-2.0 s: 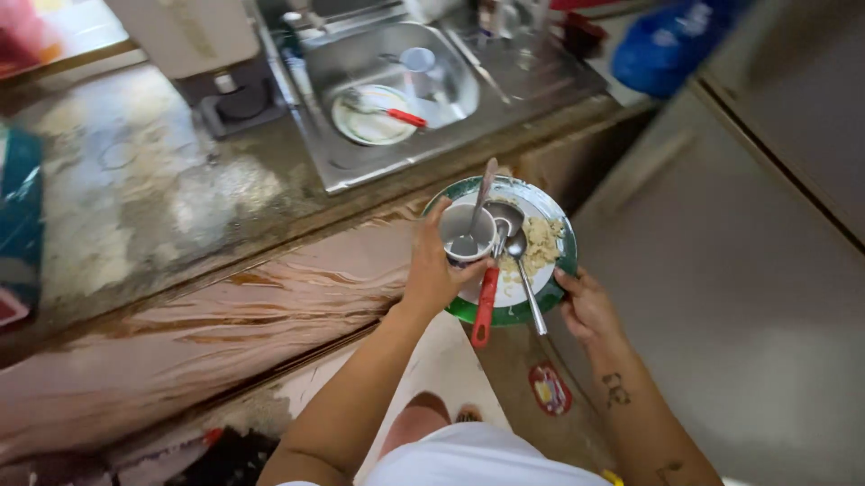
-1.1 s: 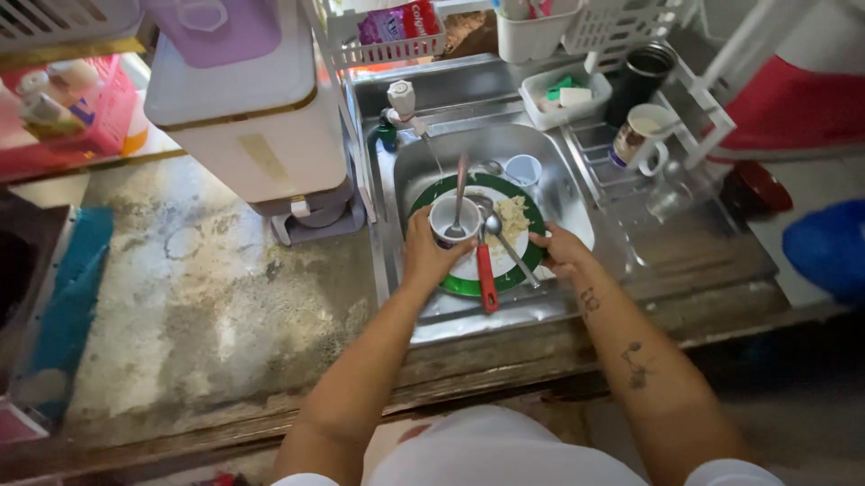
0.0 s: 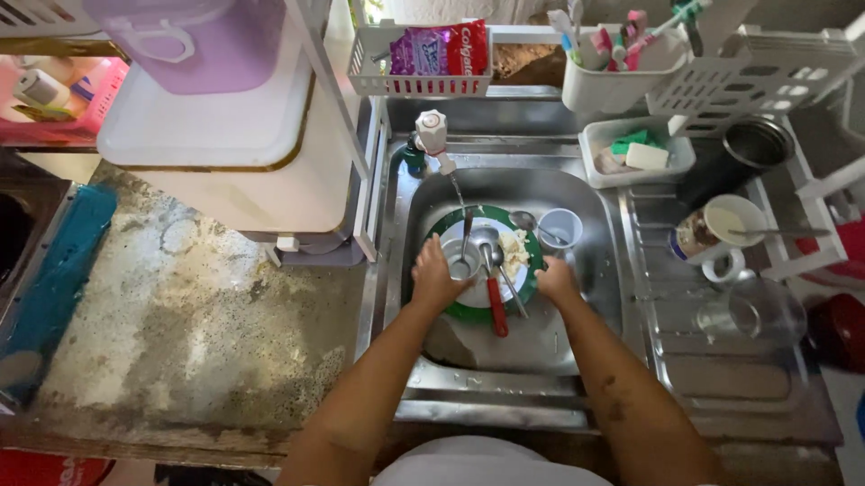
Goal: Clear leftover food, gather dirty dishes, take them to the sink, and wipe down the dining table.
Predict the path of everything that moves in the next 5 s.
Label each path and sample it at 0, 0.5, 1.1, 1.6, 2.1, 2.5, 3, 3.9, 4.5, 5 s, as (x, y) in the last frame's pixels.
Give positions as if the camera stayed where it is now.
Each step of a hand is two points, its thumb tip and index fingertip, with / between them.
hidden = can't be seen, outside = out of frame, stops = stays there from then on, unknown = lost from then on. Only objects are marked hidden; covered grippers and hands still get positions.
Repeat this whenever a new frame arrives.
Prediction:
left hand: (475, 282)/(433, 235) (520, 321)/(521, 315) (595, 445)/(601, 435) outside outside outside outside outside unknown
right hand: (536, 271)/(537, 259) (565, 322)/(562, 300) (647, 466)/(650, 450) outside outside outside outside outside outside outside

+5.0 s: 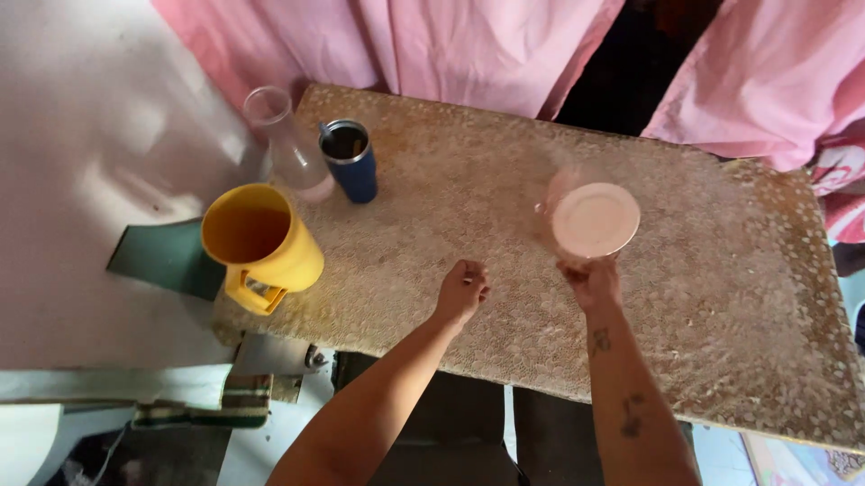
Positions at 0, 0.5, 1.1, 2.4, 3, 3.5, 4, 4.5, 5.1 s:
pink glass oval dish: (578, 213) (439, 289) (354, 330) outside outside outside outside hidden hidden
small white plate: (595, 220) (441, 272) (354, 308) outside outside outside outside hidden hidden
blue steel tumbler: (350, 161) (350, 161) (350, 161) (161, 444) outside outside hidden hidden hidden
left hand: (485, 277)/(483, 272) (407, 292)/(392, 281) (299, 355)/(305, 330) outside outside outside outside unknown
right hand: (586, 260)/(600, 247) (499, 296)/(490, 269) (374, 190)/(374, 132) (211, 440)/(213, 425) outside outside unknown

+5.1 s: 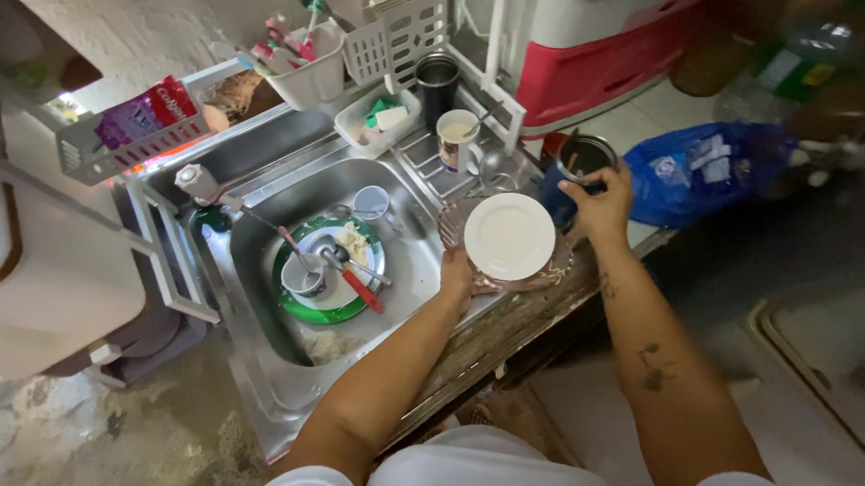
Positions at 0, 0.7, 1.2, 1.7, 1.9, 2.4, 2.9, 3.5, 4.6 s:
small white plate: (510, 236) (511, 231) (516, 218) stops
left hand: (468, 250)/(467, 244) (470, 240)/(433, 220) (381, 279)/(361, 251) (365, 347)/(353, 332) (383, 394)/(389, 384) (526, 484)/(537, 474) outside outside unknown
right hand: (563, 185)/(587, 182) (572, 192)/(588, 173) (460, 260)/(456, 256) (409, 318)/(406, 312) (436, 360)/(438, 355) outside outside unknown

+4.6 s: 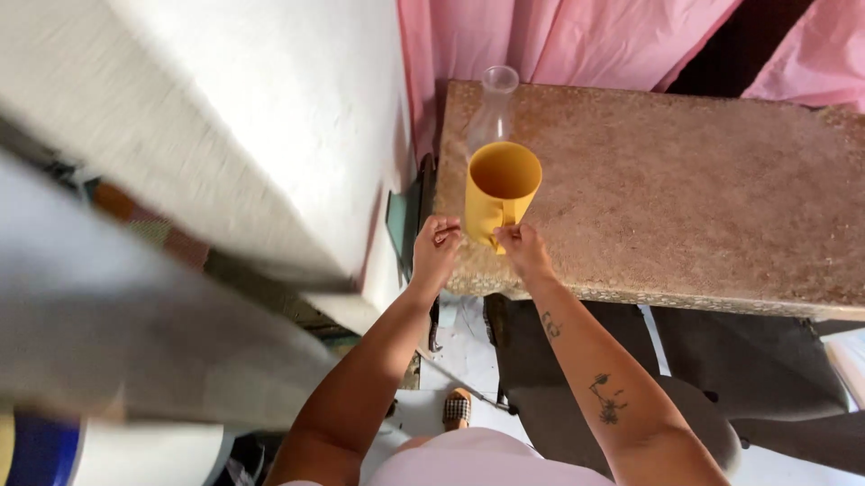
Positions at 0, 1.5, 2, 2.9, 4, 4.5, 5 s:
yellow plastic pitcher: (500, 193) (586, 185) (507, 328) outside hidden hidden hidden
clear carafe: (493, 111) (480, 179) (450, 411) hidden hidden hidden hidden
left hand: (457, 232)/(455, 223) (512, 183)/(480, 153) (481, 399)/(412, 388) unknown
right hand: (496, 231)/(504, 234) (605, 233)/(596, 237) (553, 313)/(543, 313) outside unknown

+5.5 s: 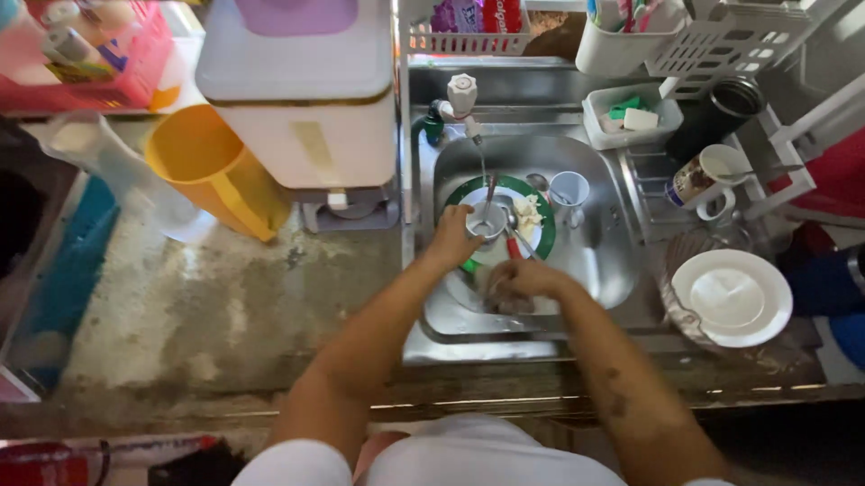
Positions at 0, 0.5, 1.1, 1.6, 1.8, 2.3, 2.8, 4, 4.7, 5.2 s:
white mug with purple SKY lettering: (484, 223) (492, 223) (491, 290) stops
long metal utensil: (489, 197) (488, 197) (482, 246) (447, 259) stops
grey-brown dishcloth: (506, 290) (553, 179) (473, 189) (495, 181) (483, 195) (481, 190) (498, 190) (487, 198) (485, 181) (485, 173)
left hand: (482, 238)/(471, 209) (501, 250)/(481, 210) (504, 283)/(485, 279) (479, 147)/(469, 132) (484, 107)/(489, 76) (484, 102)/(464, 93) (482, 196)/(476, 183) (478, 177)/(475, 181) (482, 170)/(465, 156) (485, 91)/(463, 75)
right hand: (502, 291)/(493, 286) (554, 177)/(567, 157) (481, 176)/(478, 175) (491, 174)/(482, 164) (492, 177)/(489, 175) (483, 180)/(479, 171) (507, 162)/(499, 163) (497, 180)/(501, 176) (483, 166)/(479, 167) (483, 169)/(485, 159)

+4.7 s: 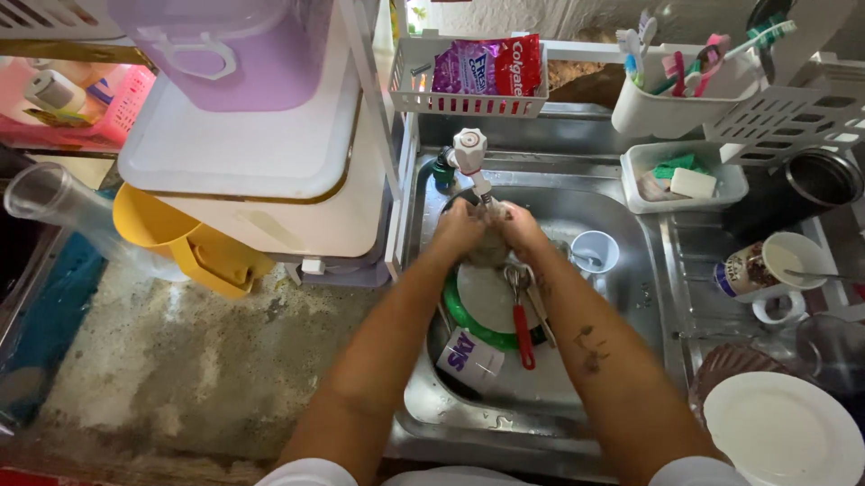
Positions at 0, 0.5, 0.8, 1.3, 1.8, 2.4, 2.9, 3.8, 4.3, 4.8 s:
grey-brown dishcloth: (488, 232) (487, 227) (496, 230) (568, 200) (555, 244) (573, 240) (572, 259) (552, 325) (534, 442) outside
left hand: (486, 219)/(470, 201) (489, 141)/(467, 121) (472, 147)/(478, 133) (549, 231)/(538, 191) (569, 232)/(560, 233) (580, 257)/(574, 256) (597, 287)/(580, 281) (535, 312)/(521, 282) (559, 406)/(559, 406) outside
right hand: (489, 213)/(486, 212) (486, 219)/(491, 207) (499, 215)/(513, 207) (591, 181)/(604, 167) (554, 214)/(562, 203) (576, 194)/(567, 203) (576, 216)/(565, 227) (596, 297)/(580, 287) (576, 409)/(551, 387) outside

